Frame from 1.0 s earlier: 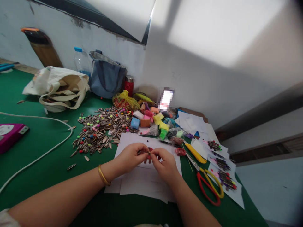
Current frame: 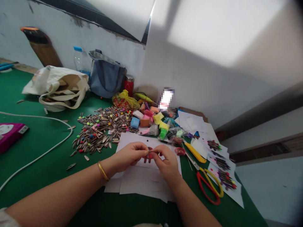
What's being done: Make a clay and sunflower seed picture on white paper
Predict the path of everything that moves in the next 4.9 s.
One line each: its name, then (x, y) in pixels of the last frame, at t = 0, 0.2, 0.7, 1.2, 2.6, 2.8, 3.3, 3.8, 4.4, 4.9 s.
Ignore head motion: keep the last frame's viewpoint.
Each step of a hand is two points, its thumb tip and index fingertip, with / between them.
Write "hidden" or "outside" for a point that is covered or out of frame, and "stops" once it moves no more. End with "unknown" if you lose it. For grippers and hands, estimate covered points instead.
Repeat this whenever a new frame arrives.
striped sunflower seed: hidden (145, 147) (143, 144) (143, 145) (149, 152) (148, 155) (147, 156) hidden hidden hidden
left hand: (150, 151)/(148, 153) (148, 145)/(144, 148) (145, 141)/(142, 144) (145, 142)/(142, 144) (150, 150)/(146, 157) (146, 145)/(142, 151) (142, 152)/(141, 153) (141, 154)/(141, 154) stops
right hand: (153, 153)/(151, 154) (156, 151)/(154, 154) (151, 154)/(150, 156) (150, 154)/(150, 157) stops

